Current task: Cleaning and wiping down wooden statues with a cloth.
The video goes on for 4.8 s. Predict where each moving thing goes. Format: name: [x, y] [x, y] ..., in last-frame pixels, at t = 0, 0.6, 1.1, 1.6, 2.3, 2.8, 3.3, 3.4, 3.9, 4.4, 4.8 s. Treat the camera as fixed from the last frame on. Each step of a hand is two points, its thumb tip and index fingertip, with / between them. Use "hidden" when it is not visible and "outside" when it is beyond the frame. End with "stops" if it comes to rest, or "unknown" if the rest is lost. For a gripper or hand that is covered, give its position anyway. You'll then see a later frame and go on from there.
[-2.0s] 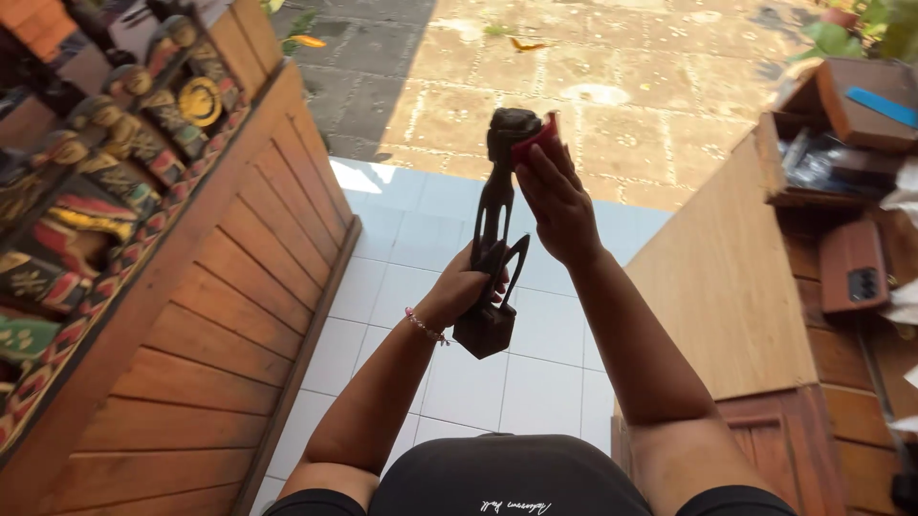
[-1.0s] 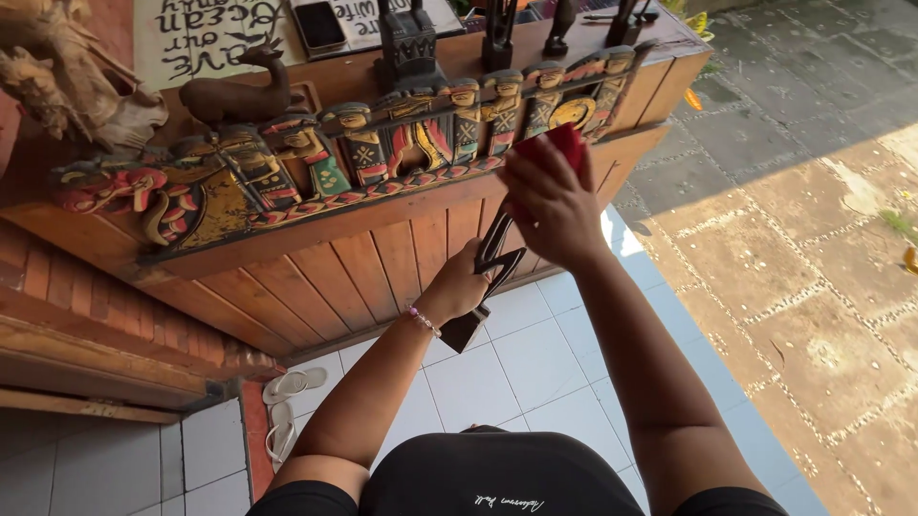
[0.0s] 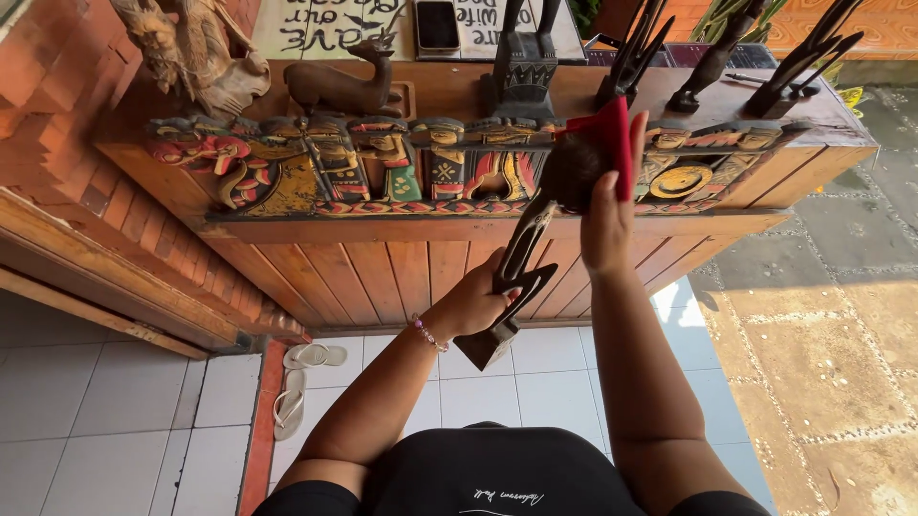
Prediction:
dark wooden seated figure statue: [534, 229] [503, 226] [502, 222] [514, 225] [528, 215] [511, 197] [504, 188] [502, 179] [490, 176] [503, 199] [494, 223]
red cloth: [610, 143] [522, 161] [513, 137] [529, 142] [609, 164] [557, 168] [547, 178] [582, 162] [588, 159] [582, 146] [585, 163]
left hand: [512, 296]/[523, 269] [473, 275]/[506, 228] [465, 292]/[500, 271] [479, 287]/[507, 250] [513, 292]/[514, 220] [499, 266]/[491, 202] [489, 240]/[471, 188] [488, 235]/[471, 185] [481, 245]/[459, 183] [488, 258]/[477, 200] [483, 258]/[487, 206]
right hand: [610, 167]/[641, 114] [594, 199]/[544, 141] [521, 198]/[540, 130] [524, 203]/[566, 130] [537, 183]/[625, 138] [537, 191]/[532, 163] [539, 185]/[538, 173] [565, 173]/[566, 160] [585, 176]/[585, 168] [511, 182]/[546, 122] [502, 199]/[516, 175]

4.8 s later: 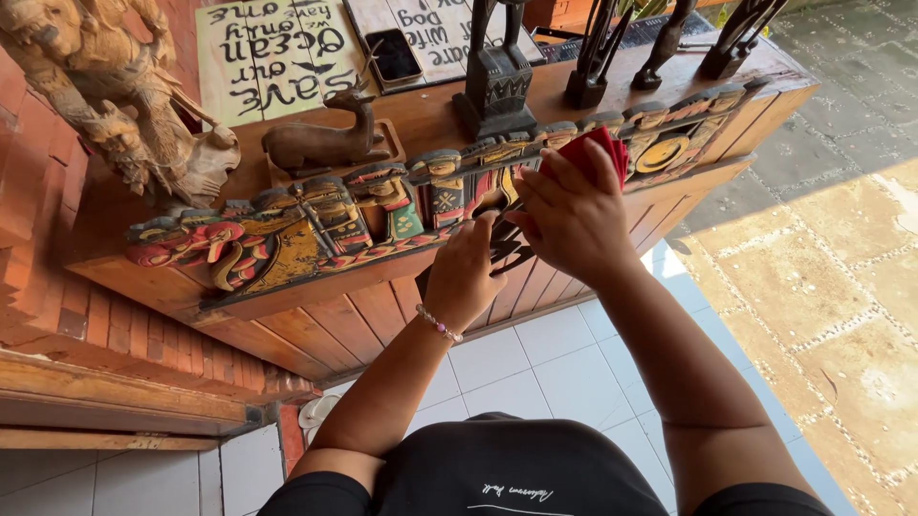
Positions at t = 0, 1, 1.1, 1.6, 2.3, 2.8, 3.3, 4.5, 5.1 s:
dark wooden seated figure statue: [506, 234] [548, 229] [556, 229] [572, 246] [533, 234] [535, 217] [535, 210] [516, 203] [505, 207]
red cloth: [595, 155] [602, 153] [617, 160] [640, 156] [584, 186] [637, 210] [588, 221] [601, 210] [594, 176]
left hand: [503, 271]/[496, 219] [529, 307]/[514, 255] [532, 314]/[519, 258] [538, 327]/[539, 267] [542, 313]/[532, 257] [530, 295]/[511, 237] [519, 279]/[510, 223] [510, 276]/[491, 225] [515, 284]/[492, 238]
right hand: [516, 210]/[525, 183] [562, 169]/[564, 136] [589, 164]/[588, 141] [719, 181]/[647, 128] [554, 216]/[567, 161] [730, 209]/[681, 167] [592, 221]/[592, 205] [597, 207]/[602, 198] [593, 201]/[583, 166]

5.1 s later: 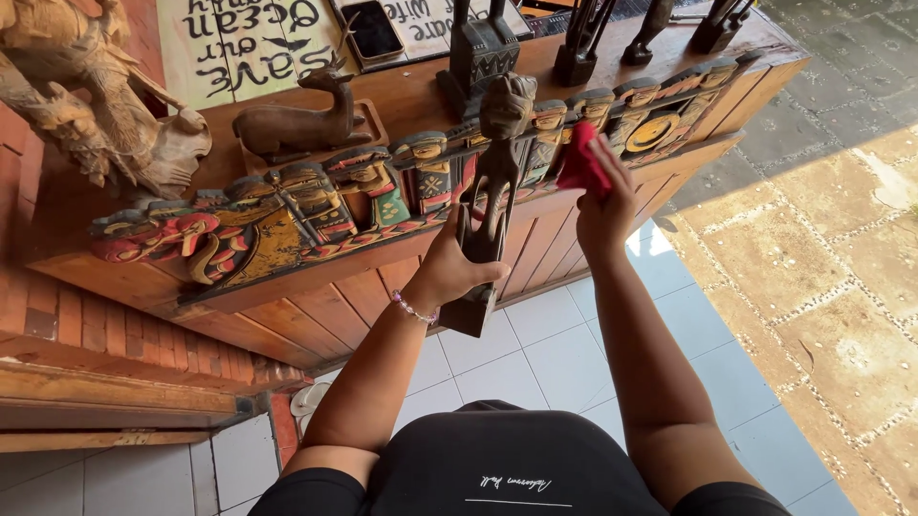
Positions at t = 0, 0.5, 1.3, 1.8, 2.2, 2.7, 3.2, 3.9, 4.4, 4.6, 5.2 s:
dark wooden seated figure statue: [492, 193] [528, 227] [547, 218] [467, 177] [470, 163] [464, 163] [485, 173] [469, 171] [500, 176] [504, 181] [489, 168]
red cloth: [582, 161] [583, 151] [611, 108] [499, 171] [504, 160] [488, 212] [494, 215] [496, 226] [521, 216] [532, 199] [526, 235]
left hand: [503, 272]/[479, 225] [506, 315]/[526, 248] [508, 264]/[500, 223] [426, 211]/[478, 223] [431, 204]/[460, 233] [420, 196]/[475, 205] [442, 204]/[450, 235] [432, 198]/[453, 240] [452, 201]/[472, 235] [455, 202]/[500, 216] [443, 194]/[472, 238]
right hand: [582, 185]/[571, 150] [553, 178]/[597, 106] [566, 103]/[593, 84] [483, 222]/[469, 202] [476, 211]/[472, 189] [482, 234]/[479, 204] [497, 221]/[484, 197] [508, 243]/[489, 231] [527, 214]/[518, 208] [525, 213]/[514, 211] [532, 244]/[523, 238]

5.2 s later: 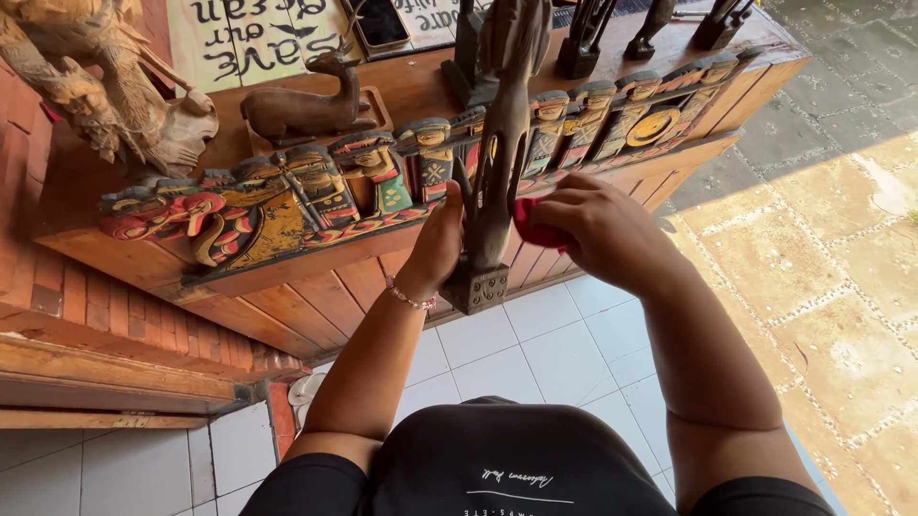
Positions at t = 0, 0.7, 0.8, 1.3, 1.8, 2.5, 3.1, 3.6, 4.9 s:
dark wooden seated figure statue: [499, 158] [505, 168] [481, 137] [480, 133] [428, 145] [530, 166] [557, 201] [573, 215] [711, 239]
red cloth: [538, 224] [530, 165] [484, 224] [519, 237] [522, 188] [540, 156] [620, 89] [659, 113] [745, 251]
left hand: [453, 183]/[481, 228] [459, 191]/[497, 171] [437, 171]/[497, 174] [432, 188]/[446, 130] [429, 218]/[444, 171] [489, 204]/[514, 186] [513, 214]/[552, 222] [522, 220]/[545, 235] [649, 247]/[686, 238]
right hand: [544, 233]/[535, 226] [502, 219]/[494, 163] [477, 283]/[449, 241] [509, 238]/[501, 206] [517, 208]/[528, 153] [503, 238]/[486, 182] [571, 144]/[614, 56] [609, 128]/[706, 66] [711, 251]/[785, 223]

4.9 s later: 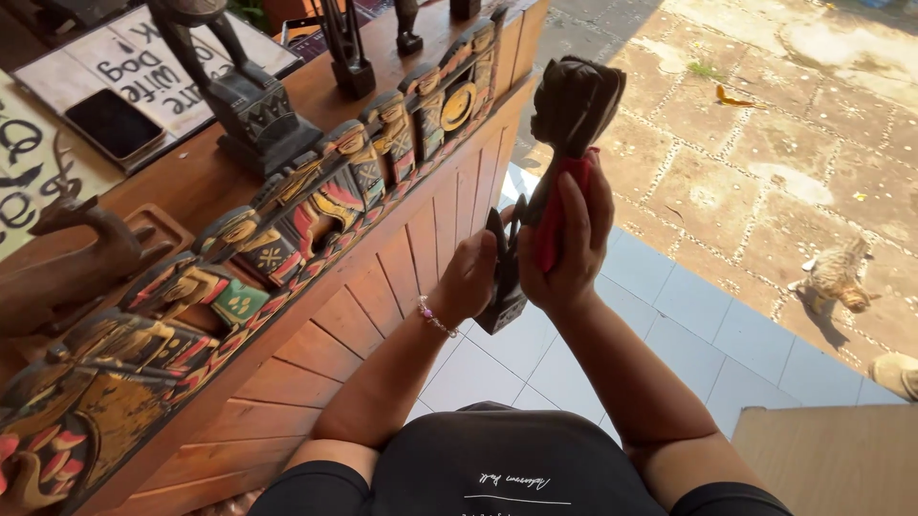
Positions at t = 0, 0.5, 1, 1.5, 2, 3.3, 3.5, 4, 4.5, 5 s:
dark wooden seated figure statue: [539, 201] [603, 226] [619, 242] [631, 248] [646, 255] [617, 245] [597, 255] [508, 237] [455, 246] [419, 278]
red cloth: [562, 208] [728, 140] [753, 182] [762, 208] [776, 207] [758, 187] [731, 156] [585, 134] [534, 135] [466, 174]
left hand: [494, 237]/[523, 207] [537, 239]/[581, 254] [555, 246]/[584, 231] [567, 257]/[599, 238] [587, 260]/[602, 238] [552, 249]/[563, 217] [533, 258]/[567, 258] [494, 269]/[500, 252] [480, 297]/[469, 262] [411, 332]/[442, 286]
right hand: [539, 219]/[577, 172] [700, 155]/[739, 89] [699, 184]/[745, 149] [719, 190]/[763, 182] [724, 191]/[782, 173] [703, 191]/[692, 156] [766, 182]/[678, 147] [548, 154]/[531, 117] [573, 105]/[537, 84] [498, 147]/[466, 126]

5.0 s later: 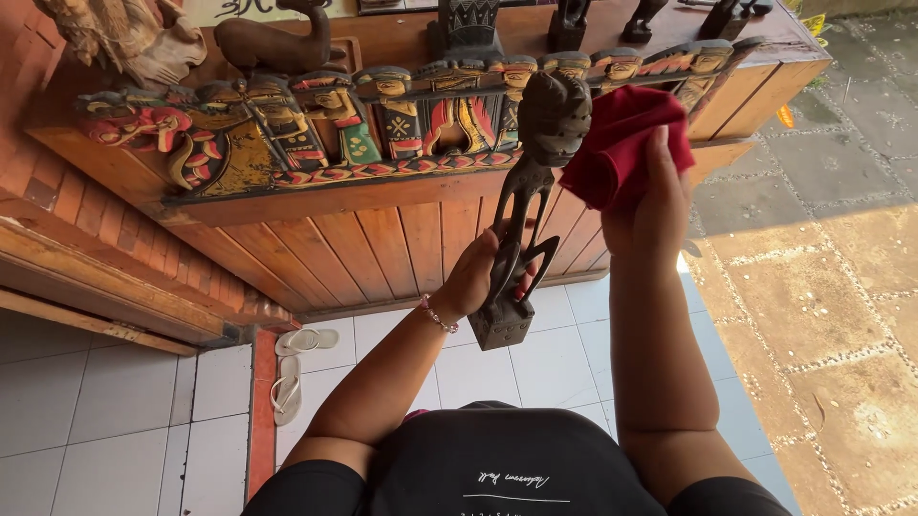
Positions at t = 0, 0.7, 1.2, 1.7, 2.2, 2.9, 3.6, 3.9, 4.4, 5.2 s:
dark wooden seated figure statue: [524, 201] [486, 182] [473, 179] [425, 167] [311, 118] [271, 85] [245, 74] [266, 89] [301, 101] [293, 79]
red cloth: [624, 143] [551, 200] [527, 205] [441, 177] [351, 164] [313, 159] [304, 139] [319, 146] [332, 164] [362, 149]
left hand: [487, 229]/[535, 226] [453, 205]/[507, 212] [444, 204]/[490, 210] [412, 198]/[452, 197] [301, 151]/[343, 172] [258, 125]/[303, 113] [283, 105]/[271, 85] [310, 127]/[285, 97] [325, 144]/[290, 99] [268, 111]/[309, 97]
right hand: [669, 134]/[657, 105] [548, 209]/[541, 168] [552, 190]/[532, 186] [448, 210]/[442, 169] [354, 191]/[334, 165] [320, 185]/[306, 140] [308, 147]/[300, 127] [321, 138]/[324, 119] [335, 151]/[342, 139] [366, 131]/[364, 122]

